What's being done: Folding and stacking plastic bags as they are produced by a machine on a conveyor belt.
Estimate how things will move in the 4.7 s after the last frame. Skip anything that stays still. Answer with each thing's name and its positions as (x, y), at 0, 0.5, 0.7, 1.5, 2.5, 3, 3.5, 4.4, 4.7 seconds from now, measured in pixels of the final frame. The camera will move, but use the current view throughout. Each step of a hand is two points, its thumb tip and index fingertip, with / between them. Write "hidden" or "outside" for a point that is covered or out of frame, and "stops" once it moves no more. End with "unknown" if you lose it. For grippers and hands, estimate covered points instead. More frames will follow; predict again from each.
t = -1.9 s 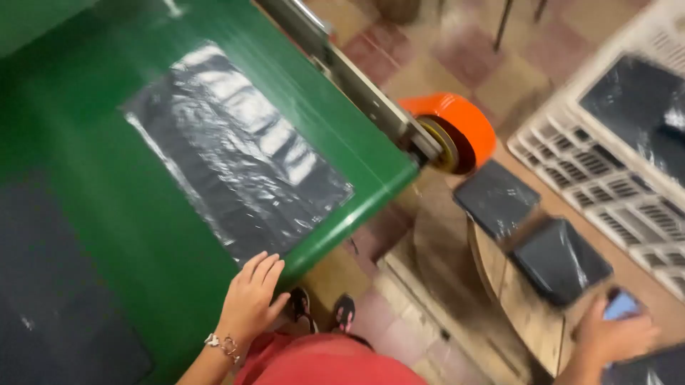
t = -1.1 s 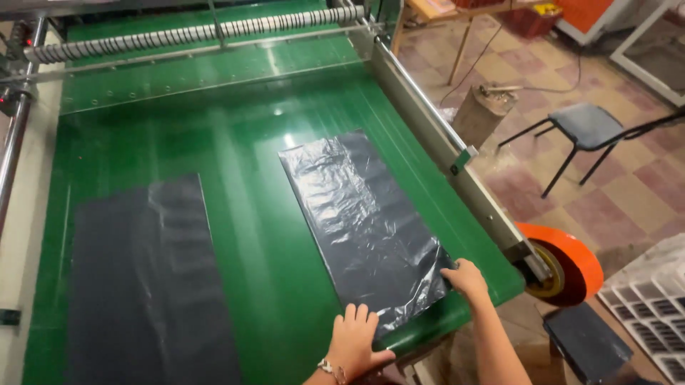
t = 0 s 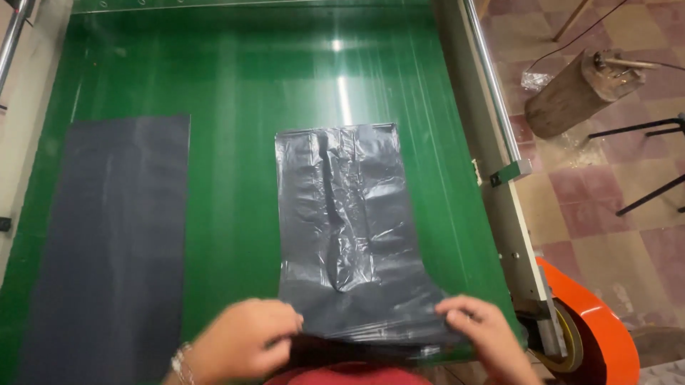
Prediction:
dark grey plastic bag: (351, 241) (341, 183) (343, 173) (343, 178) (340, 225) (347, 232) (349, 230) (352, 269) (350, 267)
left hand: (288, 344)/(296, 336) (267, 153)/(264, 161) (272, 210)/(271, 221) (303, 222)/(288, 219) (291, 295)/(288, 280) (331, 292)/(308, 253) (339, 240)/(339, 231) (352, 272)/(341, 243) (321, 308)/(293, 260)
right hand: (448, 316)/(439, 313) (397, 128)/(402, 132) (412, 197)/(425, 206) (405, 214)/(407, 216) (418, 270)/(424, 248) (358, 261)/(362, 232) (382, 177)/(385, 166) (331, 265)/(328, 236) (391, 244)/(411, 212)

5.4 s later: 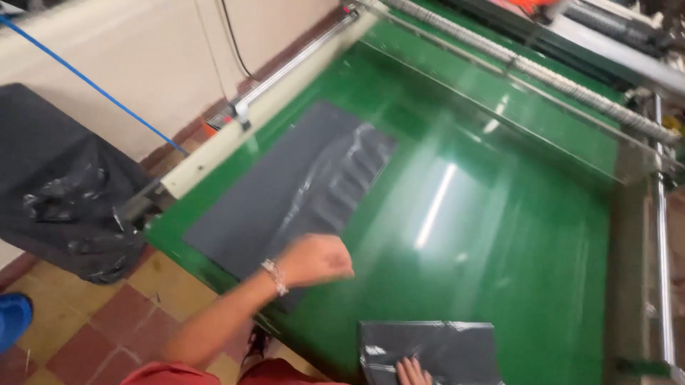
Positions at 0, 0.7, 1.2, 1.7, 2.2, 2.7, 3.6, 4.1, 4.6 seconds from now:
dark grey plastic bag: (430, 353) (435, 351) (440, 350) (460, 362) (472, 364) stops
dark grey plastic bag: (294, 198) (294, 198) (294, 198) (294, 198) (294, 198) (294, 198) (307, 186) (305, 185) (329, 198)
left hand: (353, 272)/(344, 268) (256, 127)/(246, 113) (245, 105)/(241, 86) (461, 344)/(453, 355) (466, 330)/(447, 324) (413, 331)/(420, 309) (212, 244)/(230, 233) (208, 232)/(219, 222) (307, 131)/(306, 134)

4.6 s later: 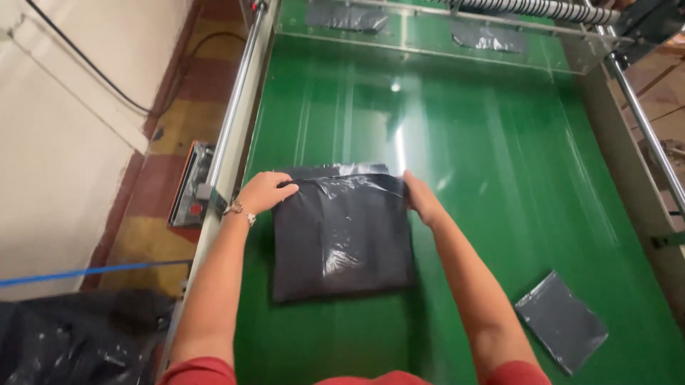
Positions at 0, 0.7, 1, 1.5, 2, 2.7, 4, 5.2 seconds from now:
dark grey plastic bag: (562, 321) (562, 321) (562, 321) (562, 321) (562, 321) (562, 321) (563, 318) outside
dark grey plastic bag: (342, 233) (335, 226) (330, 244) (334, 255) (326, 250) (355, 269) (534, 300) outside
left hand: (297, 188)/(293, 188) (319, 201)/(330, 211) (254, 204)/(292, 211) (338, 258)/(332, 229) (297, 287)/(291, 269) (338, 261)/(329, 267) (550, 291)/(541, 284) outside
right hand: (404, 171)/(396, 182) (368, 174)/(372, 161) (386, 248)/(384, 239) (331, 258)/(333, 227) (357, 262)/(366, 228) (377, 284)/(370, 278) (577, 330)/(607, 318) outside

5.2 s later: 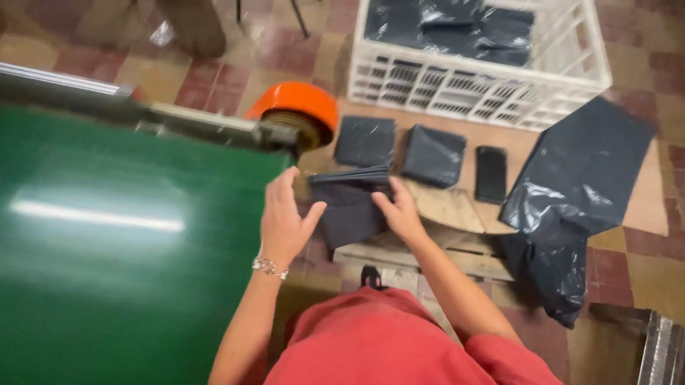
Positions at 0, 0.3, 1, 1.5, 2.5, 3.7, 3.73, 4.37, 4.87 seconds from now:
dark grey plastic bag: (349, 201) (436, 156) (429, 155) (452, 150) (501, 55) hidden hidden hidden hidden
stack of folded dark bags: (433, 156) (433, 156) (429, 158) (452, 153) (501, 58) (500, 24) (500, 24) hidden hidden
left hand: (320, 202)/(295, 171) (412, 162)/(402, 154) (416, 149)/(395, 146) (448, 141)/(441, 132) (418, 169)/(419, 171) (380, 239)/(377, 242) (378, 243)/(374, 245) outside outside
right hand: (378, 191)/(376, 175) (453, 153)/(459, 143) (447, 150)/(461, 150) (461, 154)/(483, 141) (515, 53)/(527, 54) (475, 27)/(484, 6) (466, 33)/(473, 10) (241, 362)/(218, 355) (177, 337)/(156, 315)

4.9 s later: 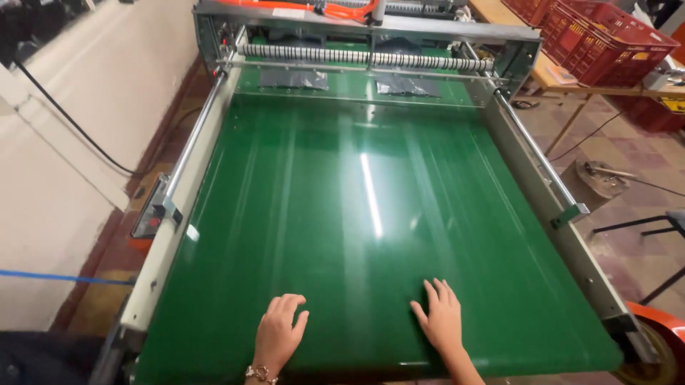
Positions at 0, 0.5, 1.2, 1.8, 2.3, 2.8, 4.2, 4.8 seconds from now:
dark grey plastic bag: (407, 81) (407, 81) (407, 81) (407, 81) (407, 81) (407, 81) (457, 245) (470, 241)
left hand: (305, 312)/(304, 302) (315, 288)/(312, 290) unknown
right hand: (412, 303)/(425, 283) (413, 305)/(425, 284) (414, 300)/(426, 284) (411, 305)/(425, 284) (413, 317)/(419, 301) (475, 309)/(481, 298) (521, 335)/(543, 325) (539, 308)/(551, 283)

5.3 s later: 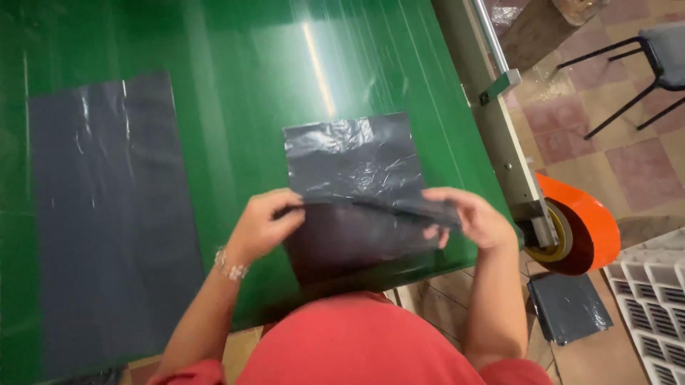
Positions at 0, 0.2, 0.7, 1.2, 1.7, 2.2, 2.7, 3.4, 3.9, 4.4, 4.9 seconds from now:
dark grey plastic bag: (362, 198) (365, 190) (364, 185) (358, 205) (368, 212) (368, 215) (375, 222) (396, 219) stops
dark grey plastic bag: (116, 225) (116, 225) (116, 225) (116, 225) (116, 225) (116, 225) (116, 225) (116, 225) (141, 213) (143, 191) (154, 164)
left hand: (303, 217)/(302, 207) (307, 145)/(305, 140) (305, 137)/(297, 128) (276, 169)/(320, 177) (321, 214)/(307, 196) (346, 260)/(325, 215) (367, 262)/(364, 259) (365, 220)/(347, 207) (177, 354)/(141, 325) (112, 352)/(98, 331) outside
right hand: (477, 220)/(425, 197) (427, 133)/(403, 154) (386, 134)/(393, 107) (411, 174)/(406, 167) (421, 220)/(417, 209) (399, 198)/(413, 167) (358, 266)/(356, 258) (421, 252)/(423, 252) (217, 340)/(180, 314) (190, 290)/(181, 286) (149, 134)/(147, 131)

